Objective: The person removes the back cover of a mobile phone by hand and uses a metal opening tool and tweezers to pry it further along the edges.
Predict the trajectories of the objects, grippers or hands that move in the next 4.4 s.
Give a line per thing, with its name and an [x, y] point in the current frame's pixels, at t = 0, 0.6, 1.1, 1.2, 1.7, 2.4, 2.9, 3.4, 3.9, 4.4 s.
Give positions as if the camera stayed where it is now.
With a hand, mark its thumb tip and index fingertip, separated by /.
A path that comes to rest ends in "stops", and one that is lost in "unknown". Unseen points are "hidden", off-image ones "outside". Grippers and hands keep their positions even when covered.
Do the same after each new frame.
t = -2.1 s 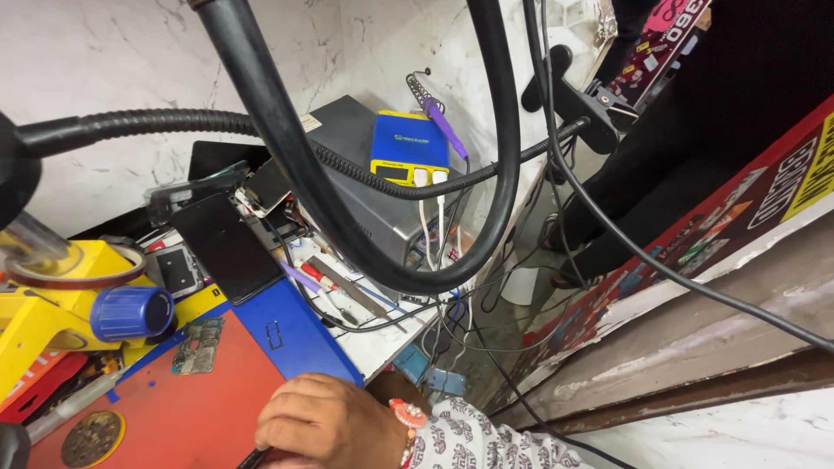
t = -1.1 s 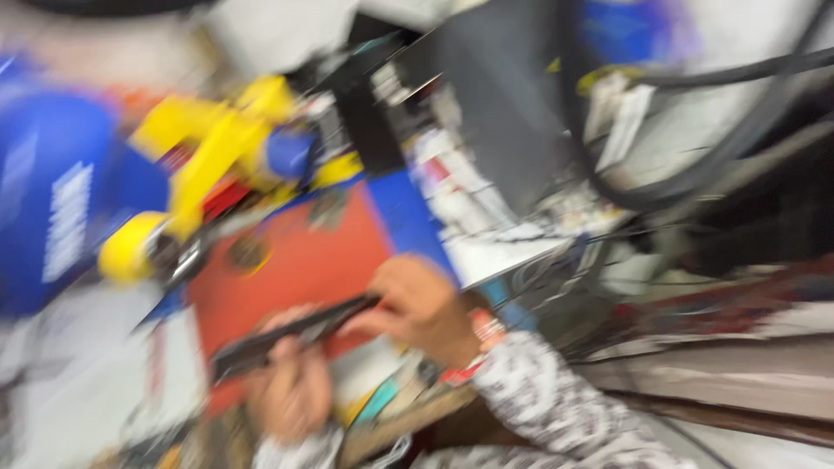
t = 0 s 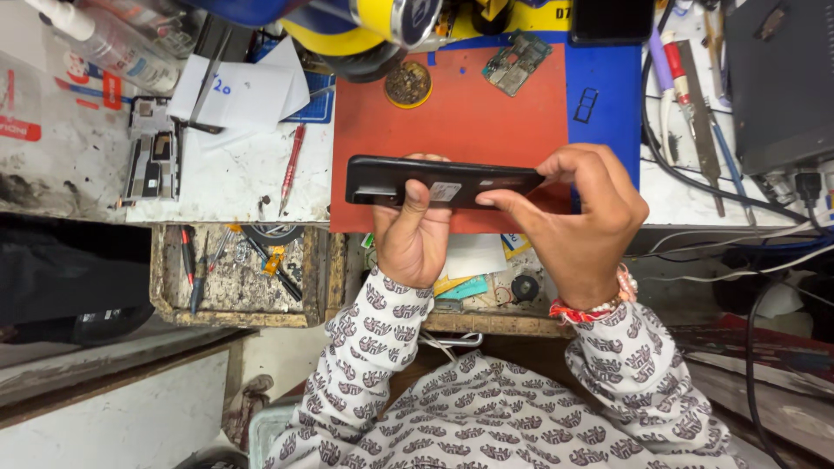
black Oppo smartphone: [443, 184] [441, 180] [438, 189] [432, 192] [433, 207] [488, 239] [488, 242] [497, 235] [579, 161] [590, 135]
left hand: [413, 187]/[418, 161] [412, 186]/[415, 159] [423, 194]/[429, 168] [425, 196]/[432, 170] [441, 225]/[440, 199] [504, 275]/[508, 238] [513, 271]/[514, 233] [529, 248]/[530, 216] [583, 176]/[601, 146] [593, 162]/[589, 131]
right hand: [484, 188]/[547, 173] [490, 182]/[544, 163] [447, 207]/[473, 170] [447, 209]/[461, 176] [456, 211]/[472, 199] [469, 287]/[512, 270] [479, 266]/[516, 279] [511, 250]/[540, 265] [589, 171]/[644, 157] [607, 163]/[677, 120]

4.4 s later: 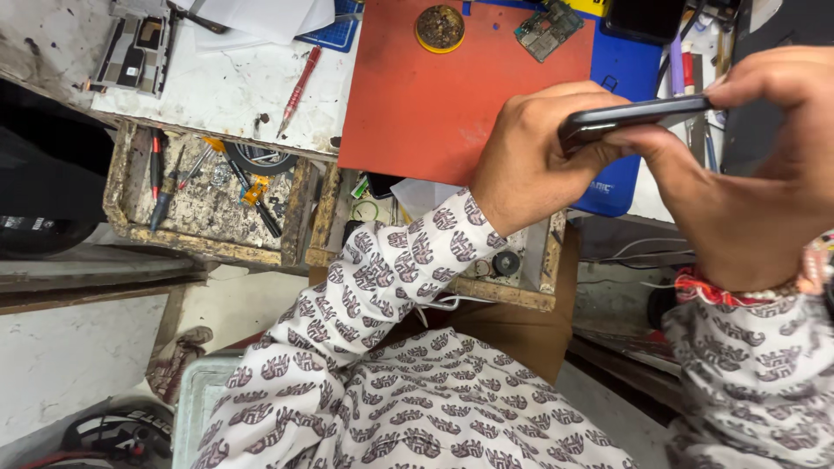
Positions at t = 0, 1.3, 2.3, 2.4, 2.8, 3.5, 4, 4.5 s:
black Oppo smartphone: [635, 117] [573, 160] [503, 172] [502, 171] [499, 170] [500, 171] [528, 166] [523, 208]
left hand: [630, 146]/[636, 113] [583, 180]/[605, 120] [534, 190]/[550, 157] [533, 189]/[548, 157] [532, 188]/[546, 156] [532, 187]/[549, 158] [501, 208]/[549, 110] [551, 248]/[513, 132]
right hand: [641, 149]/[723, 113] [627, 182]/[649, 122] [574, 209]/[571, 175] [569, 212]/[569, 172] [550, 225]/[565, 169] [572, 208]/[567, 175] [598, 191]/[630, 133] [570, 211]/[614, 128]

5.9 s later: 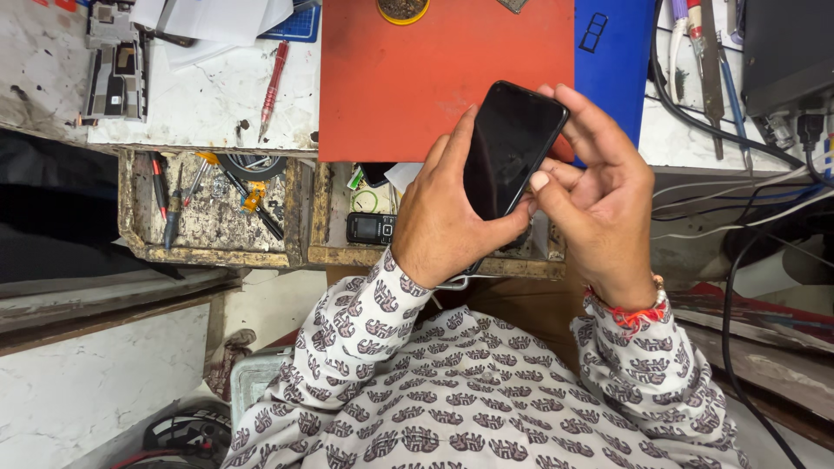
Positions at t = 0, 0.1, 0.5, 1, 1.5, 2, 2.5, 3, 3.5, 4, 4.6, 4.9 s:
black Oppo smartphone: [495, 176] [496, 176] [498, 177] [498, 176] [494, 173] [496, 172] [452, 180] [481, 197] [462, 203] [436, 188] [446, 184] [460, 189]
left hand: [531, 206]/[466, 102] [532, 206]/[467, 101] [528, 211]/[468, 102] [540, 210]/[469, 104] [494, 160]/[469, 102] [493, 157]/[474, 100] [385, 150]/[505, 124] [403, 178]/[530, 149] [411, 175]/[486, 155] [380, 160]/[455, 139] [450, 199]/[425, 113] [504, 228]/[421, 132]
right hand: [537, 174]/[563, 85] [539, 174]/[564, 88] [553, 152]/[563, 95] [553, 137]/[556, 88] [513, 185]/[563, 85] [500, 222]/[580, 99] [511, 259]/[584, 199] [522, 249]/[536, 251] [485, 248]/[492, 226] [477, 269]/[476, 235] [535, 237]/[530, 231] [547, 232]/[548, 225]

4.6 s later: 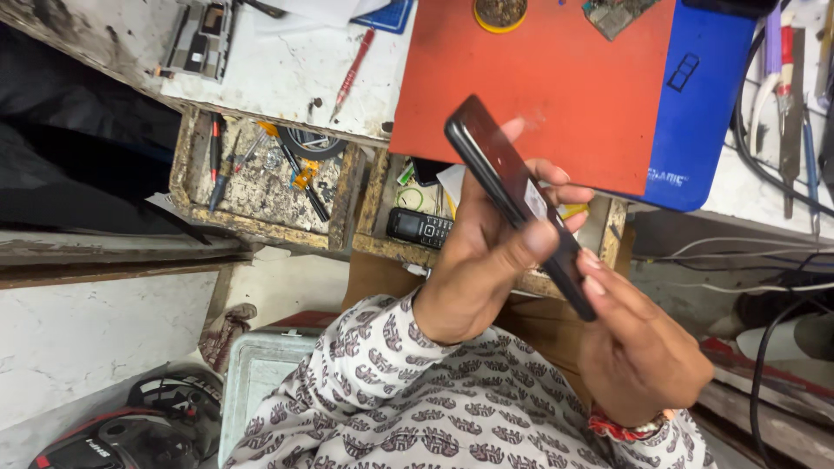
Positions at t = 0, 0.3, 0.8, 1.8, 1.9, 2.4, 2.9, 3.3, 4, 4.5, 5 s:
black Oppo smartphone: [521, 206] [531, 213] [526, 227] [514, 240] [516, 239] [514, 240] [514, 236] [529, 248] [565, 259] [552, 249] [547, 224]
left hand: [538, 227]/[516, 129] [579, 266]/[506, 147] [579, 286]/[510, 167] [560, 315]/[496, 182] [560, 314]/[495, 187] [572, 314]/[498, 202] [571, 294]/[496, 190] [544, 275]/[545, 185] [530, 285]/[557, 237] [528, 282]/[548, 227] [525, 232]/[539, 198]
right hand: [595, 278]/[595, 271] [607, 275]/[613, 268] [604, 275]/[622, 287] [586, 292]/[597, 300] [589, 288]/[599, 297] [581, 278]/[592, 285] [605, 271]/[615, 275] [609, 284]/[672, 208] [552, 304]/[578, 332] [542, 285]/[569, 308] [573, 218]/[610, 225]

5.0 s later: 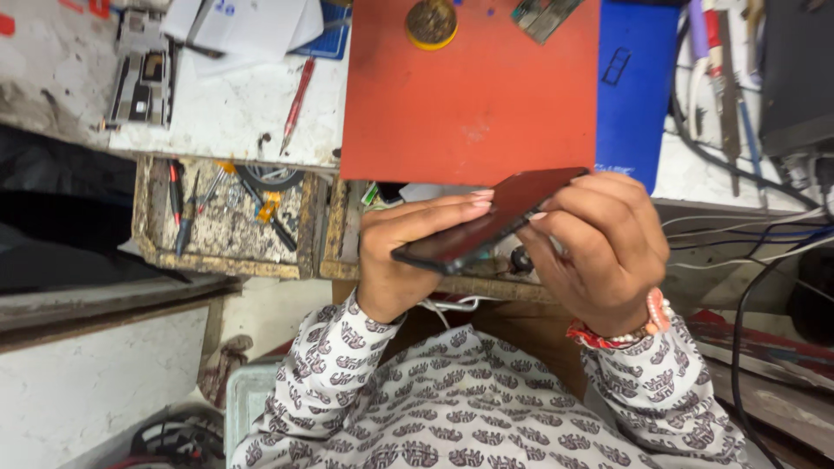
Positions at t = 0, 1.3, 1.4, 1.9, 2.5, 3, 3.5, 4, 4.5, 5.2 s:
black Oppo smartphone: [493, 221] [469, 181] [470, 175] [500, 139] [499, 124] [495, 126] [502, 130] [493, 125] [490, 123] [489, 119]
left hand: [477, 233]/[480, 199] [448, 192]/[442, 176] [452, 185]/[447, 166] [489, 150]/[486, 88] [517, 148]/[546, 112] [513, 149]/[556, 113] [532, 147]/[558, 106] [545, 152]/[555, 114] [542, 148]/[548, 118] [539, 148]/[549, 116]
right hand: [517, 212]/[546, 213] [522, 185]/[583, 157] [530, 183]/[588, 157] [537, 166]/[586, 146] [544, 158]/[578, 138] [542, 156]/[578, 141] [555, 159]/[577, 139] [567, 163]/[602, 153] [557, 156]/[592, 150] [555, 151]/[583, 141]

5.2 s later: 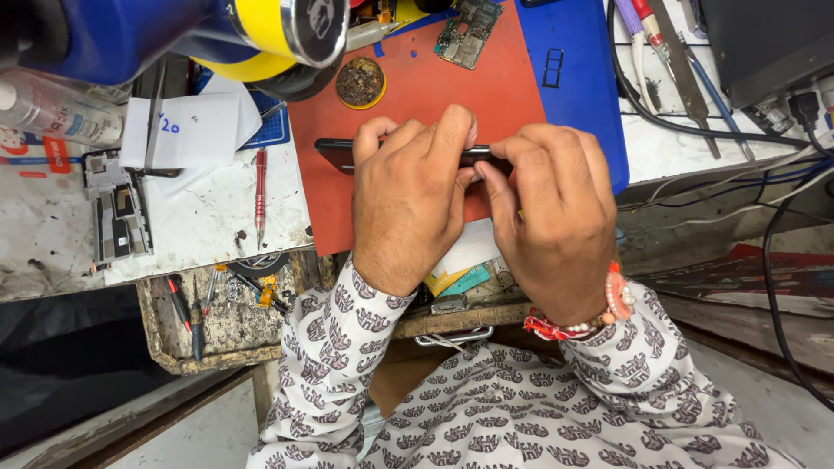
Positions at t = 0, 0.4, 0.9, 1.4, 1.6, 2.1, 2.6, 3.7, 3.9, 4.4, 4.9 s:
right hand: [488, 166]/[505, 151] [486, 169]/[505, 145] [482, 169]/[484, 147] [495, 184]/[492, 161] [504, 181]/[497, 155] [494, 174]/[514, 157] [480, 176]/[523, 156] [486, 172]/[525, 160] [481, 172]/[522, 162] [479, 173]/[519, 153] [475, 179]/[512, 168]

